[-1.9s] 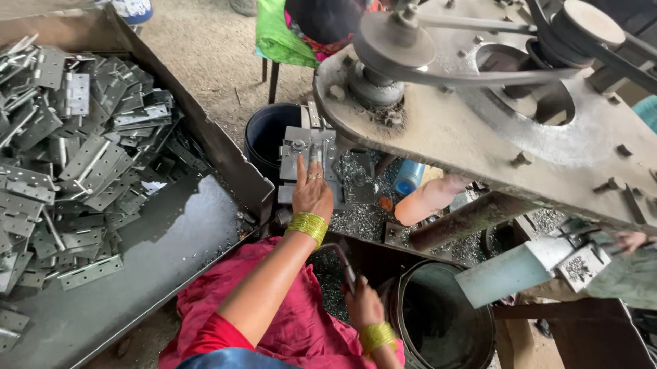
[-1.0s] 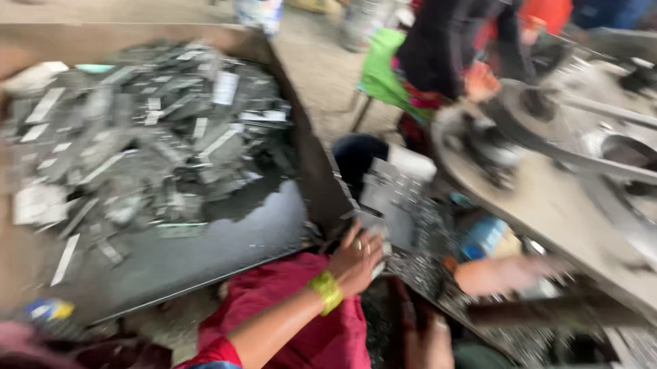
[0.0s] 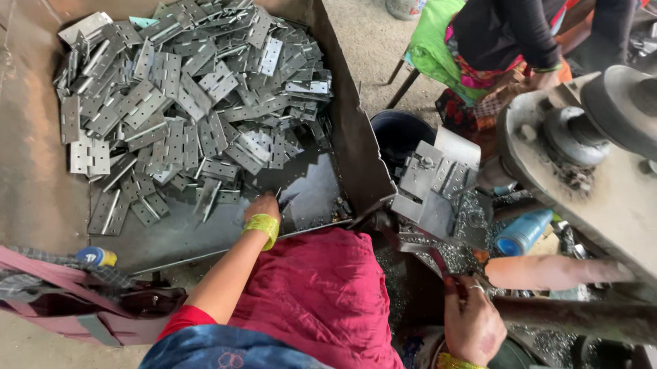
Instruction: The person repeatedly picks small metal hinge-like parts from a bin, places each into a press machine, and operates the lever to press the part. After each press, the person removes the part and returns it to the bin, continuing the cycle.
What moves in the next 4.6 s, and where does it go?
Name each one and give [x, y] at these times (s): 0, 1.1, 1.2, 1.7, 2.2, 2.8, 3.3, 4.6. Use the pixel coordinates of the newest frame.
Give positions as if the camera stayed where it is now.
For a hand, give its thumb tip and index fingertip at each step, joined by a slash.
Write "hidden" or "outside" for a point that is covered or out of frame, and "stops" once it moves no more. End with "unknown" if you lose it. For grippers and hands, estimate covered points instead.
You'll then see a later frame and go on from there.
bent metal press lever: [439, 262] [447, 271] [444, 271] [427, 270] [411, 289] [407, 294] [413, 289] [433, 274]
steel butt hinge: [269, 197] [375, 275] [416, 248] [426, 207] [432, 199] [432, 188] [432, 182] [434, 205]
left hand: [272, 204]/[269, 196] [369, 266]/[381, 253] [389, 237]/[403, 229] [422, 230]/[415, 221] [418, 222]/[405, 219] [426, 212]/[422, 203] [419, 205]/[420, 197] [434, 226]/[428, 210]
right hand: [450, 282]/[461, 279] [379, 284]/[389, 269] [417, 273]/[437, 249] [432, 296]/[439, 277] [407, 311]/[421, 297] [401, 312]/[414, 310] [408, 309]/[418, 309] [448, 280]/[453, 278]

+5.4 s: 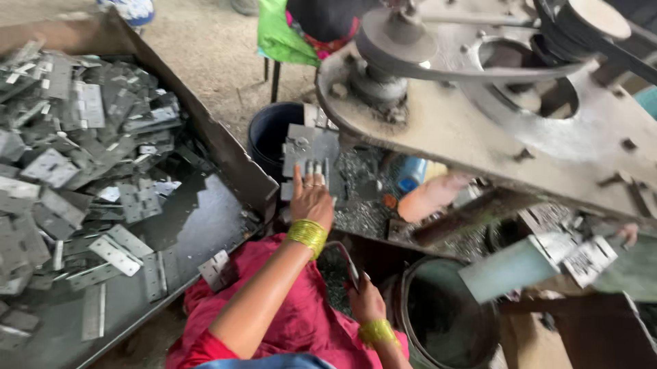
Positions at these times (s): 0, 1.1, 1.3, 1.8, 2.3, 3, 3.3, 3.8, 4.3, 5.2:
bent metal press lever: [350, 266] [357, 250] [353, 264] [359, 232] [356, 226] [350, 236] [349, 233] [352, 262] [355, 254] [352, 252]
steel butt hinge: [318, 171] [322, 143] [324, 145] [326, 145] [326, 145] [326, 145] [326, 145] [326, 145] [326, 145] hidden
steel butt hinge: [121, 249] [121, 249] [121, 249] [126, 244] [168, 249] [327, 183] [326, 181] [324, 174] [322, 163] [323, 154]
left hand: [333, 195]/[324, 184] [327, 173]/[322, 157] [331, 169]/[323, 160] [197, 257]/[175, 251] [177, 253]/[172, 241] [331, 194]/[320, 182] [332, 200]/[326, 199] [330, 195]/[321, 184] [325, 183]/[322, 178] [329, 185]/[318, 174]
right hand: [352, 283]/[360, 271] [361, 276]/[369, 266] [353, 287]/[364, 277] [387, 227]/[390, 223] [366, 229]/[375, 223] [361, 246]/[367, 243] [364, 244]/[368, 235] [355, 277]/[363, 272] [357, 275]/[364, 270] [358, 269]/[376, 251]

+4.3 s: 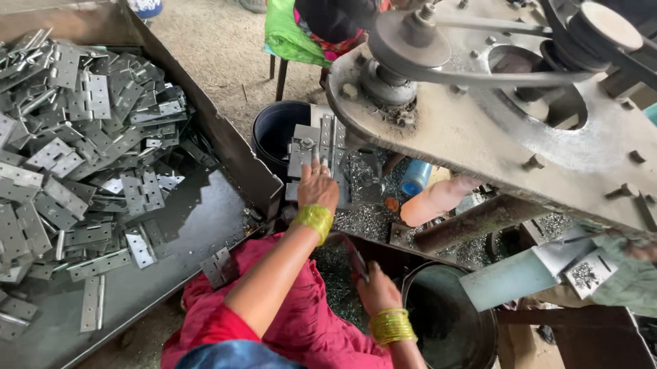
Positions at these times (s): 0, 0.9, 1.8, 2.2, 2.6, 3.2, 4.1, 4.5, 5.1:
bent metal press lever: [355, 256] [353, 255] [351, 235] [351, 261] [349, 266] [354, 259] [360, 257] [360, 240] [351, 240]
steel butt hinge: [326, 164] [329, 155] [329, 192] [331, 178] [331, 177] [327, 164] [315, 152] [329, 144] [329, 144]
steel butt hinge: [219, 268] [219, 268] [219, 268] [219, 268] [219, 268] [219, 268] [219, 268] [217, 244] [329, 189]
left hand: [328, 184]/[326, 179] [332, 186]/[321, 174] [335, 212]/[324, 205] [329, 198]/[323, 189] [335, 198]/[327, 184] [332, 183]/[327, 173] [334, 182]/[331, 167] [234, 249]/[229, 239] [338, 206]/[341, 202]
right hand: [356, 277]/[363, 273] [358, 272]/[377, 254] [365, 237]/[378, 222] [349, 281]/[359, 276] [353, 280]/[361, 276] [356, 277]/[368, 270] [362, 280]/[371, 271] [377, 241]/[380, 235] [366, 249]/[370, 246]

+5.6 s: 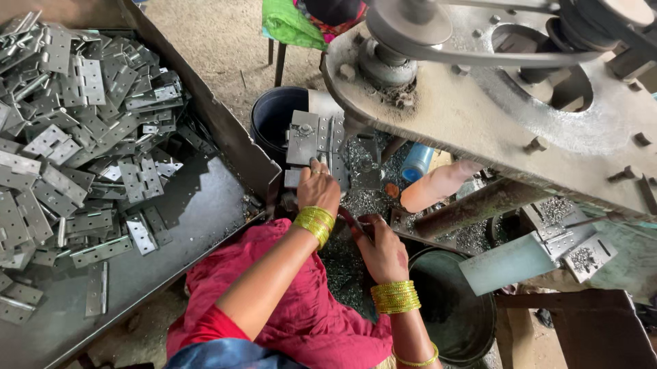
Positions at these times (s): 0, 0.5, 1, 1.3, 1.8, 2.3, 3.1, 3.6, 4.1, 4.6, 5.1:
bent metal press lever: [350, 220] [352, 250] [354, 245] [353, 254] [354, 252] [355, 229] [354, 224] [352, 237] [353, 244] [350, 255] [352, 249]
steel butt hinge: [331, 169] [327, 164] [327, 152] [324, 141] [327, 129] [339, 172] [330, 163] [330, 164] [333, 162] [330, 153] [326, 145]
left hand: [327, 191]/[322, 191] [327, 179]/[322, 174] [331, 172]/[328, 165] [329, 170]/[327, 158] [328, 154]/[324, 147] [351, 183]/[358, 172] [330, 176]/[323, 175] [336, 187]/[324, 175] [340, 181]/[331, 178] [331, 171]/[325, 153] [325, 166]/[324, 146]
right hand: [357, 231]/[366, 220] [353, 267]/[362, 264] [356, 264]/[366, 256] [355, 271]/[363, 262] [354, 275]/[362, 268] [370, 223]/[384, 209] [357, 241]/[369, 225] [351, 261]/[366, 250] [358, 264]/[367, 255] [350, 274]/[361, 262] [353, 267]/[363, 260]

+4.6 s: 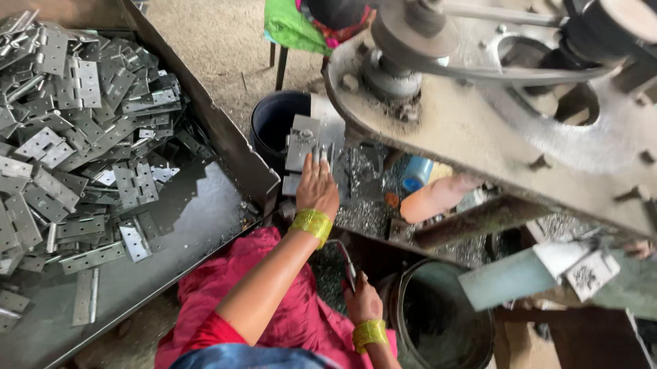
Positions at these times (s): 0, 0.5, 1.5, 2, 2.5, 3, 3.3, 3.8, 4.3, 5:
bent metal press lever: [347, 264] [350, 258] [357, 253] [360, 219] [359, 216] [350, 232] [352, 235] [352, 254] [356, 247] [348, 265]
steel butt hinge: [330, 162] [325, 154] [314, 146] [326, 133] stops
steel butt hinge: [85, 297] [85, 297] [85, 297] [85, 297] [107, 275] [326, 180] [327, 184] [325, 171] [324, 156] [325, 141]
steel butt hinge: [141, 239] [141, 239] [141, 239] [148, 231] [185, 244] stops
left hand: [330, 179]/[324, 160] [324, 174]/[324, 154] [333, 171]/[328, 156] [198, 233]/[172, 225] [131, 272]/[115, 273] [327, 190]/[328, 171] [332, 206]/[324, 199] [326, 188]/[324, 182] [329, 181]/[326, 174] [328, 164]/[323, 153]
right hand: [347, 284]/[359, 271] [351, 276]/[360, 269] [359, 272]/[367, 268] [379, 214]/[383, 210] [372, 216]/[382, 213] [362, 245]/[369, 236] [352, 249]/[361, 229] [351, 273]/[363, 265] [356, 269]/[368, 263] [341, 284]/[352, 277]

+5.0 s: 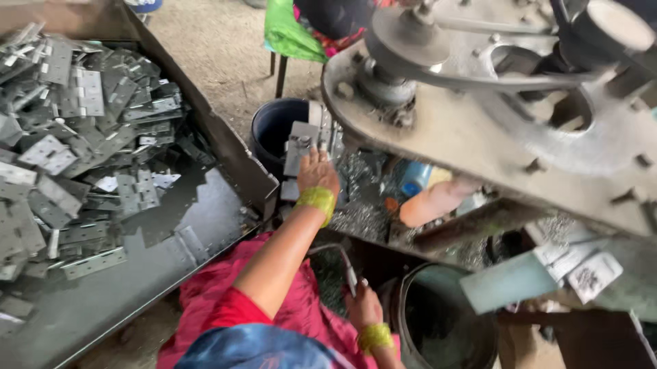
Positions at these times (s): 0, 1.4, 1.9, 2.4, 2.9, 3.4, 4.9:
bent metal press lever: [348, 270] [350, 243] [352, 251] [350, 261] [349, 265] [355, 240] [351, 243]
steel butt hinge: [324, 147] [326, 174] [324, 166] [323, 154] [328, 143] stops
steel butt hinge: [187, 247] [187, 247] [187, 247] [187, 247] [187, 247] [176, 235] [326, 179]
left hand: [328, 169]/[322, 158] [330, 193]/[320, 184] [334, 187]/[325, 175] [323, 179]/[322, 173] [328, 176]/[327, 167] [217, 231]/[203, 220] [329, 192]/[324, 189]
right hand: [341, 290]/[353, 282] [352, 266]/[367, 246] [353, 278]/[365, 273] [352, 277]/[363, 272] [354, 286]/[365, 277] [374, 244]/[386, 229] [349, 270]/[366, 245]

